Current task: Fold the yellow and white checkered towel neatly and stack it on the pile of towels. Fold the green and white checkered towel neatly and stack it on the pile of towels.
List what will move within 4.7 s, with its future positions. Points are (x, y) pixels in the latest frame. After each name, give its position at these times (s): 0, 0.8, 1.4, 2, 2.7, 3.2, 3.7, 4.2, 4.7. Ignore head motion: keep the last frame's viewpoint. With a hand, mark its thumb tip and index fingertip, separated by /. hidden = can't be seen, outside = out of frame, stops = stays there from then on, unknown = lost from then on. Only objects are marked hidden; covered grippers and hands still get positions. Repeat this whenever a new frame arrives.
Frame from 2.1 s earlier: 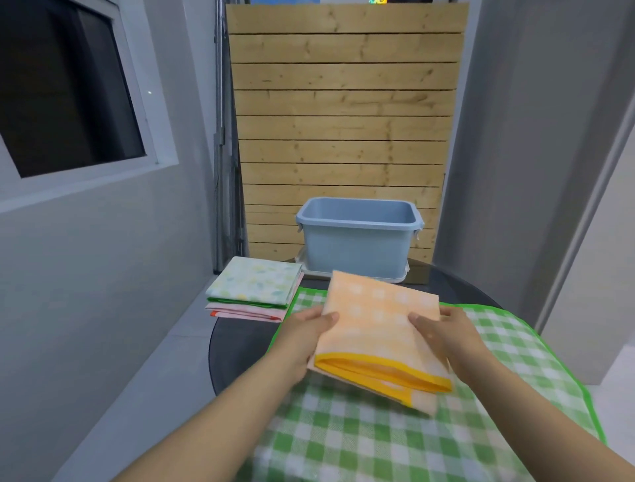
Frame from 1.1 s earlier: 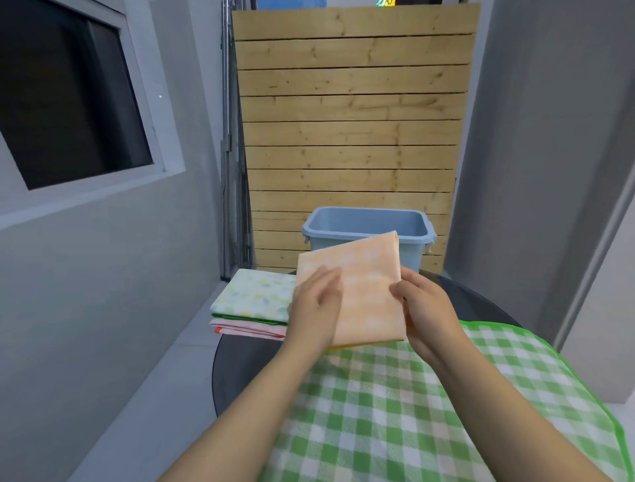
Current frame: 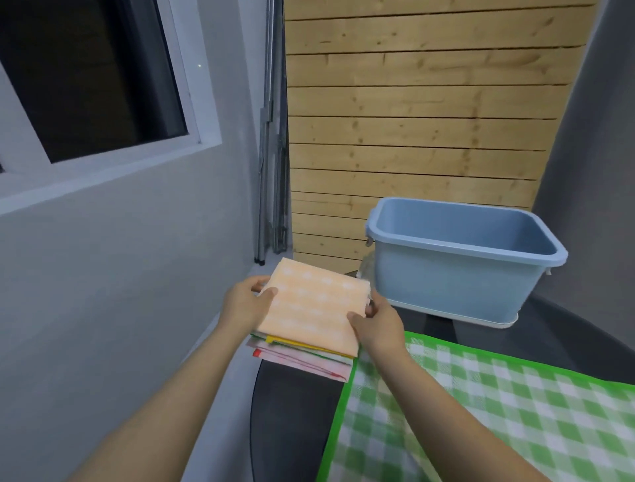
yellow and white checkered towel: (314, 306) (311, 313) (299, 374) stops
green and white checkered towel: (486, 417) (486, 417) (486, 417) outside (473, 471) (430, 430) (429, 432) (433, 435) (441, 437)
left hand: (272, 286)/(268, 278) (274, 288)/(263, 279) (335, 417)/(327, 411) outside (379, 404)/(399, 412) (296, 357)/(308, 381) (300, 378)/(293, 367) outside/(271, 445) outside/(256, 450)
right hand: (351, 311)/(361, 290) (352, 315)/(367, 292) outside/(487, 438) outside outside outside/(515, 423) (492, 461)/(496, 401) outside outside

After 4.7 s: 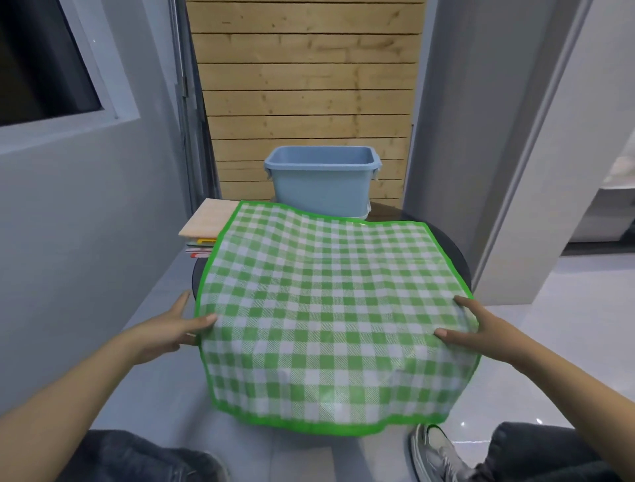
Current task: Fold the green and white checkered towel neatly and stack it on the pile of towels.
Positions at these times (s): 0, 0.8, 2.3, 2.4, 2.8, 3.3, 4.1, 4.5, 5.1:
green and white checkered towel: (332, 298) (327, 299) (322, 271) (322, 270) (321, 271) (323, 273) (321, 280) (326, 276) (332, 278)
left hand: (227, 317)/(198, 290) (198, 319)/(191, 291) unknown
right hand: (433, 333)/(451, 299) (454, 314)/(451, 290) (570, 329)/(501, 292) (583, 317)/(517, 293) (524, 252)/(496, 258) (461, 258)/(461, 269) (415, 283)/(429, 258) (346, 300)/(344, 282) (361, 295)/(374, 271)

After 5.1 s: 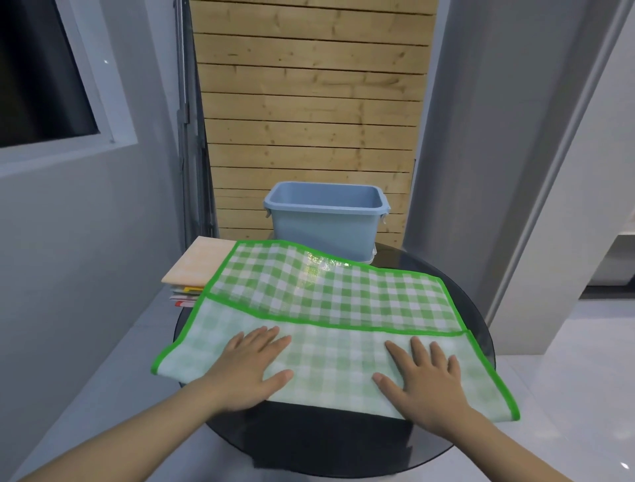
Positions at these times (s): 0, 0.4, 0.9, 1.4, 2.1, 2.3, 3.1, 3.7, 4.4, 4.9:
green and white checkered towel: (332, 326) (332, 325) (322, 327) (322, 326) (330, 354) (326, 362) (327, 369) stops
left hand: (297, 371)/(294, 334) (324, 294)/(324, 288) (326, 261)/(317, 253) (317, 263)/(311, 267) (310, 365)/(310, 371) (312, 389)/(311, 390) (295, 405)/(300, 399) (293, 410)/(305, 394) (308, 396)/(317, 372) (321, 358)/(316, 323)
right hand: (371, 374)/(384, 334) (372, 334)/(383, 336) (373, 329)/(383, 329) (373, 328)/(375, 324) (358, 351)/(351, 353) (356, 392)/(338, 372) (345, 399)/(343, 407) (330, 412)/(332, 417) (329, 412)/(330, 418) (333, 406)/(334, 409)

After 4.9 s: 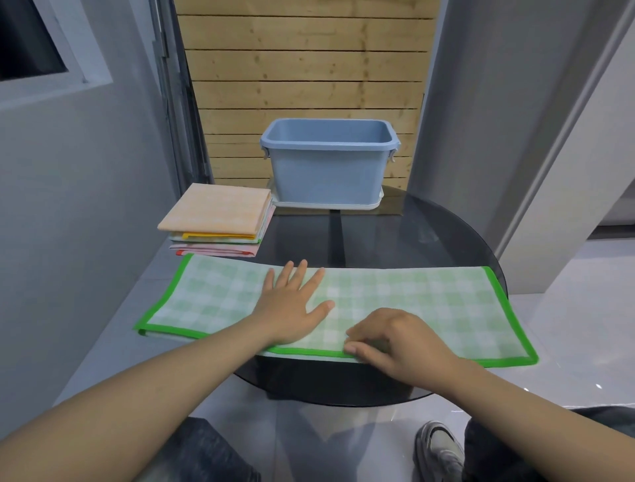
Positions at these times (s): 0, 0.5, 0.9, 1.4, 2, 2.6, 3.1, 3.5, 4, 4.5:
green and white checkered towel: (339, 312) (334, 311) (336, 313) (336, 312) (333, 315) (345, 308) (342, 303) (364, 310) (377, 309) (372, 310)
left hand: (330, 300)/(323, 266) (323, 297)/(320, 266) (315, 295)/(315, 266) (315, 296)/(314, 267) (210, 292)/(202, 270) (189, 283)/(181, 261) (209, 239)/(195, 221) (286, 228)/(286, 230) (363, 289)/(342, 256) (341, 275)/(341, 271)
right hand: (346, 343)/(346, 346) (343, 292)/(346, 267) (423, 287)/(430, 263) (353, 290)/(354, 264) (339, 293)/(337, 275) (246, 335)/(264, 277) (253, 353)/(267, 274) (343, 261)/(334, 260) (375, 284)/(375, 300) (364, 335)/(372, 296)

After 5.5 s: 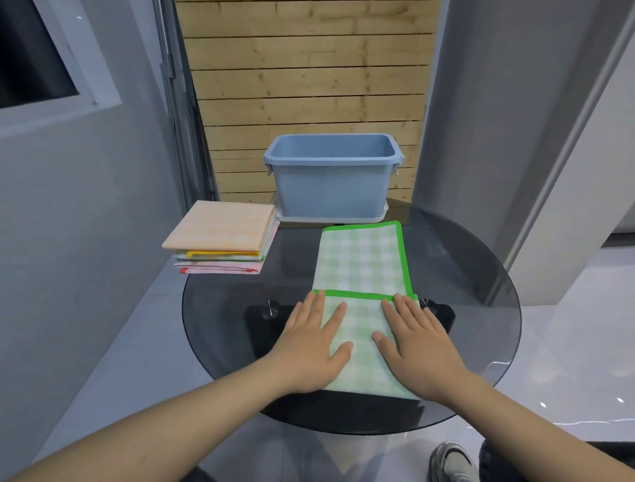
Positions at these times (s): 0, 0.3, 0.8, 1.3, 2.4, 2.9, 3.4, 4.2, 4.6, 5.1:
green and white checkered towel: (363, 303) (363, 305) (365, 301) (362, 298) (363, 287) (376, 321) (375, 328) (366, 333) (363, 331) (349, 319)
left hand: (349, 339)/(343, 297) (351, 336)/(339, 296) (328, 275)/(333, 280) (319, 264)/(320, 272) (303, 242)/(319, 253) (320, 264)/(335, 277) (351, 321)/(345, 300) (359, 333)/(347, 292) (345, 326)/(315, 299) (320, 287)/(319, 288)
right hand: (393, 337)/(385, 291) (375, 327)/(396, 294) (408, 290)/(402, 276) (411, 273)/(403, 276) (410, 250)/(401, 261) (401, 271)/(401, 280) (378, 306)/(385, 283) (402, 341)/(386, 293) (384, 331)/(401, 301) (348, 307)/(350, 282)

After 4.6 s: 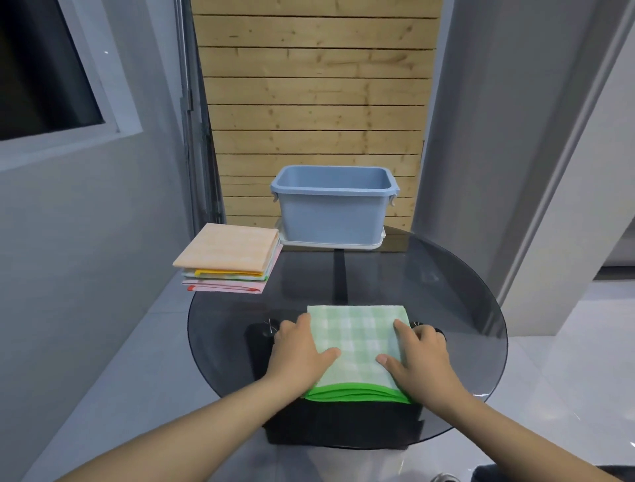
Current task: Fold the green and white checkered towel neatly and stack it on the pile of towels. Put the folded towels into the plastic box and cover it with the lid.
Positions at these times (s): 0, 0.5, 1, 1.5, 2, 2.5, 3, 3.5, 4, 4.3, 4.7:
yellow and white checkered towel: (227, 248) (227, 248) (227, 248) (227, 248) (227, 248) (227, 248) (214, 268) (234, 220) (317, 189) (331, 185) (336, 196)
green and white checkered towel: (357, 351) (344, 338) (309, 273) (289, 254) (231, 249) (237, 249) (235, 254) (273, 195) (334, 165) (342, 164) (346, 172)
pile of folded towels: (225, 284) (225, 284) (225, 284) (225, 284) (225, 284) (225, 284) (229, 289) (270, 235) (330, 203) (339, 201) (344, 214)
left hand: (340, 345)/(313, 319) (318, 307)/(317, 308) (288, 258)/(301, 254) (253, 258)/(236, 239) (187, 247)/(189, 235) (205, 238)/(202, 240) (207, 254)/(204, 268) (239, 194)/(243, 205) (301, 158)/(306, 172) (311, 159)/(313, 178) (310, 166)/(308, 188)
right hand: (377, 351)/(394, 323) (343, 326)/(346, 303) (291, 294)/(293, 258) (331, 250)/(316, 235) (272, 251)/(265, 249) (264, 254)/(267, 251) (251, 257)/(259, 263) (294, 191)/(296, 203) (354, 159)/(361, 170) (363, 158)/(363, 172) (371, 163)/(370, 181)

